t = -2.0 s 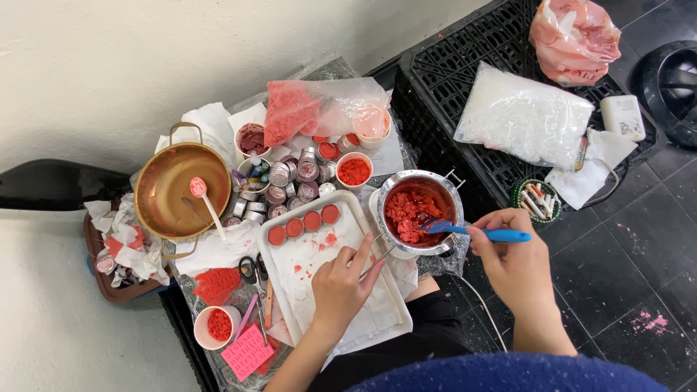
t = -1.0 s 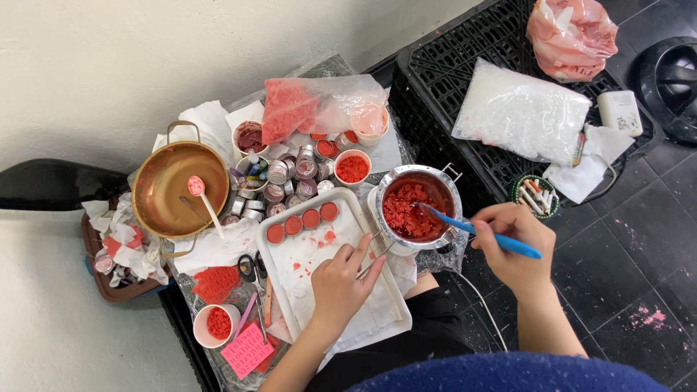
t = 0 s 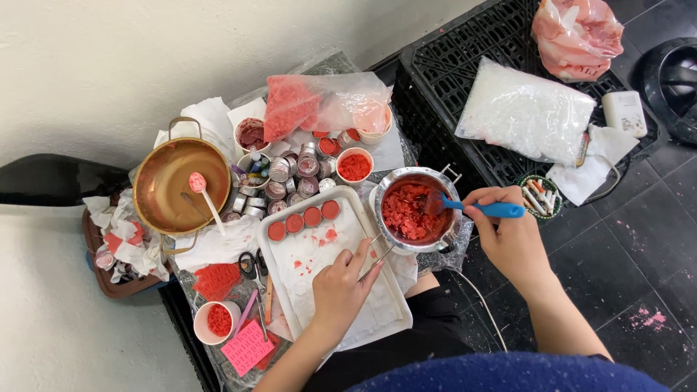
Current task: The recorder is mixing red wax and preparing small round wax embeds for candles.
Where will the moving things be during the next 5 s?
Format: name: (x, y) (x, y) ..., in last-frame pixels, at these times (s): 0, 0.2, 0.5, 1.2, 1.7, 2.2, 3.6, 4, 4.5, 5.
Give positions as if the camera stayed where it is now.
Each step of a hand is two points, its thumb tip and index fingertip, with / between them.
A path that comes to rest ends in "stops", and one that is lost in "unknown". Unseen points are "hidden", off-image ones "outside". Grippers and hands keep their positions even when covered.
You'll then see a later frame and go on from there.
blue silicone spatula: (470, 207) (464, 200) (448, 186) (450, 200) (458, 198) (470, 205) (467, 224) (446, 238) (434, 239) (439, 241)
left hand: (381, 264)/(368, 239) (378, 264)/(366, 236) (374, 260)/(365, 232) (373, 253)/(366, 224) (374, 245)/(363, 221) (375, 243)/(363, 222) (382, 253)/(370, 229) (382, 254)/(369, 230) (379, 257)/(368, 232) (377, 257)/(367, 232)
right hand: (470, 207)/(487, 202) (464, 204)/(477, 196) (446, 188)/(451, 180) (462, 210)/(455, 200) (463, 210)/(455, 198) (469, 195)/(472, 198) (475, 214)/(462, 223) (454, 229)/(446, 241) (421, 240)/(428, 237) (432, 231)/(430, 238)

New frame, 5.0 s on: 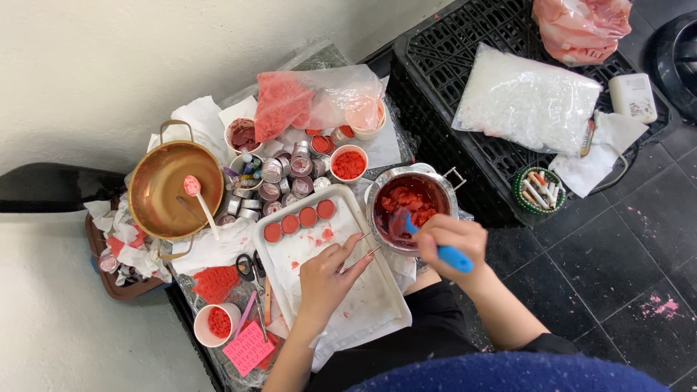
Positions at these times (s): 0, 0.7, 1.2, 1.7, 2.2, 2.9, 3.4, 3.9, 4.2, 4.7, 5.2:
blue silicone spatula: (429, 241) (449, 231) (463, 218) (449, 223) (452, 211) (463, 213) (456, 213) (451, 214) (456, 211) (452, 212) (448, 208)
right hand: (422, 231)/(420, 237) (447, 222)/(447, 237) (464, 210)/(454, 224) (460, 209)/(451, 224) (462, 196)/(451, 216) (467, 196)/(458, 219) (462, 195)/(454, 217) (458, 198)/(450, 216) (461, 190)/(451, 214) (458, 193)/(454, 216) (455, 191)/(447, 211)

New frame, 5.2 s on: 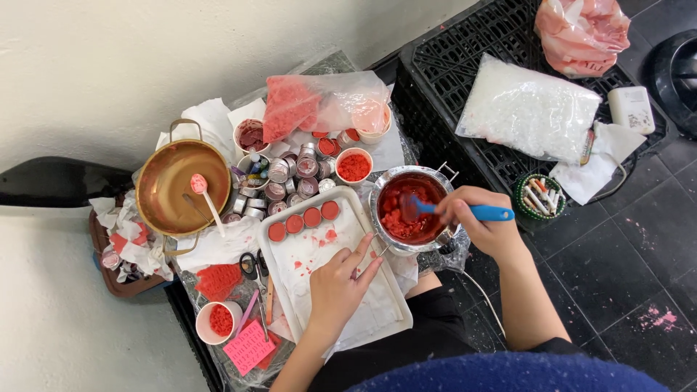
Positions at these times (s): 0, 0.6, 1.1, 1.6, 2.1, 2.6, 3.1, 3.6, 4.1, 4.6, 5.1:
blue silicone spatula: (455, 210) (459, 215) (469, 209) (460, 203) (463, 200) (443, 200) (464, 200) (478, 214) (477, 217) (467, 225) (461, 218)
right hand: (463, 194)/(455, 214) (468, 197)/(458, 214) (466, 214)/(468, 202) (453, 217)/(450, 203) (467, 204)/(469, 191) (444, 216)/(441, 202) (464, 196)/(469, 190) (483, 205)/(489, 202) (485, 218)/(484, 217) (481, 214)/(476, 224) (480, 207)/(472, 218)

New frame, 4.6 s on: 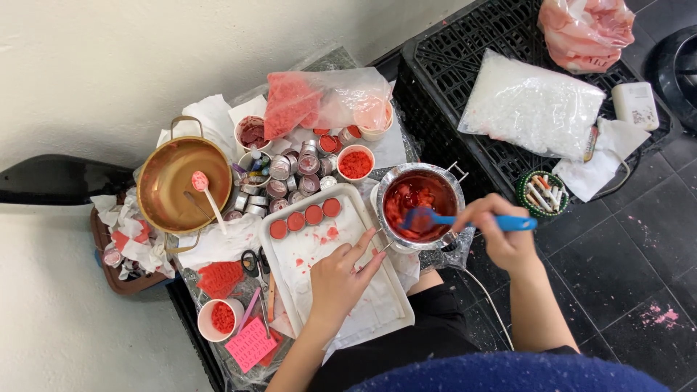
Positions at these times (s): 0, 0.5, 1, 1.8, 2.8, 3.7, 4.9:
blue silicone spatula: (468, 221) (463, 215) (468, 207) (480, 210) (477, 213) (476, 207) (476, 207)
metal tweezers: (265, 315) (265, 315) (265, 315) (265, 315) (265, 315) hidden (251, 328)
left hand: (383, 256)/(373, 227) (383, 256)/(373, 227) (383, 258)/(373, 229) (384, 257)/(373, 228) (371, 243)/(367, 213) (271, 332)/(259, 324) (245, 348)/(238, 347)
right hand: (482, 210)/(477, 220) (481, 204)/(473, 214) (483, 199)/(474, 210) (492, 200)/(481, 211) (500, 204)/(504, 195) (376, 272)/(380, 270) (273, 313)/(258, 314)

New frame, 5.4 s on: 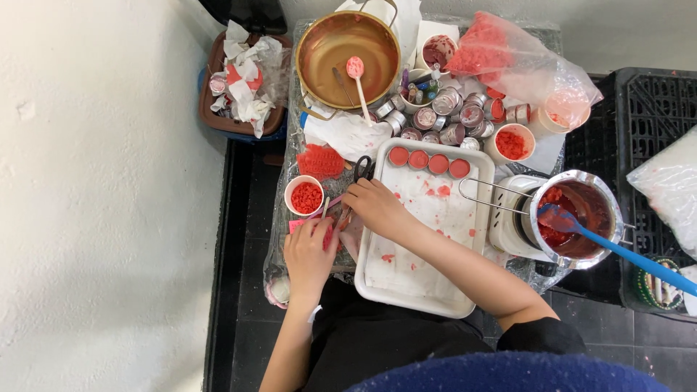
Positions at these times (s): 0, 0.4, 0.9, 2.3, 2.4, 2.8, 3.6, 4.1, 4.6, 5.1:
blue silicone spatula: (612, 247) (612, 247) (595, 257) (501, 192) (498, 195) (495, 200) (492, 208) (500, 214) (499, 213) (493, 209)
left hand: (335, 230)/(328, 221) (347, 230)/(344, 218) (585, 273)/(614, 248) (535, 176)/(531, 171) (529, 181)/(525, 176) (522, 186)/(513, 180) (520, 197)/(510, 198) (531, 208)/(521, 209) (529, 206)/(520, 208) (525, 198)/(511, 199)
right hand: (357, 209)/(349, 207) (371, 220)/(353, 205) (659, 327)/(662, 314) (577, 238)/(587, 229) (576, 237)/(586, 230) (576, 236)/(587, 227) (576, 228)/(585, 222) (580, 222)/(592, 203) (587, 222)/(597, 206) (615, 223)/(625, 206)

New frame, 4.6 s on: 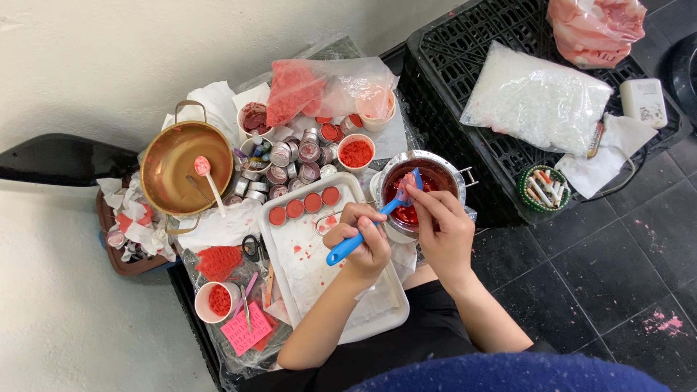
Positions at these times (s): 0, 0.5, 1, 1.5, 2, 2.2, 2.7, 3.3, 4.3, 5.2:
blue silicone spatula: (376, 218) (368, 219) (361, 210) (366, 211) (369, 210) (372, 210) (371, 211) (375, 211) (377, 210) (381, 205)
thin metal pick: hidden hidden (431, 188) (427, 192) (424, 196) (423, 198) (420, 198) (428, 191) (425, 198) (432, 196)
left hand: (366, 217)/(354, 226) (356, 214)/(344, 224) (344, 208)/(333, 213) (354, 206)/(344, 211) (357, 206)/(345, 210) (359, 207)/(346, 210) (359, 206)/(348, 208) (364, 204)/(354, 207) (369, 204)/(356, 207) (377, 207)/(364, 199)
right hand: (418, 201)/(412, 186) (437, 188)/(433, 172) (434, 192)/(434, 180) (436, 196)/(432, 179) (452, 203)/(443, 174) (425, 206)/(424, 188) (428, 204)/(427, 194) (424, 205)/(437, 195) (421, 208)/(424, 197) (445, 206)/(444, 194)

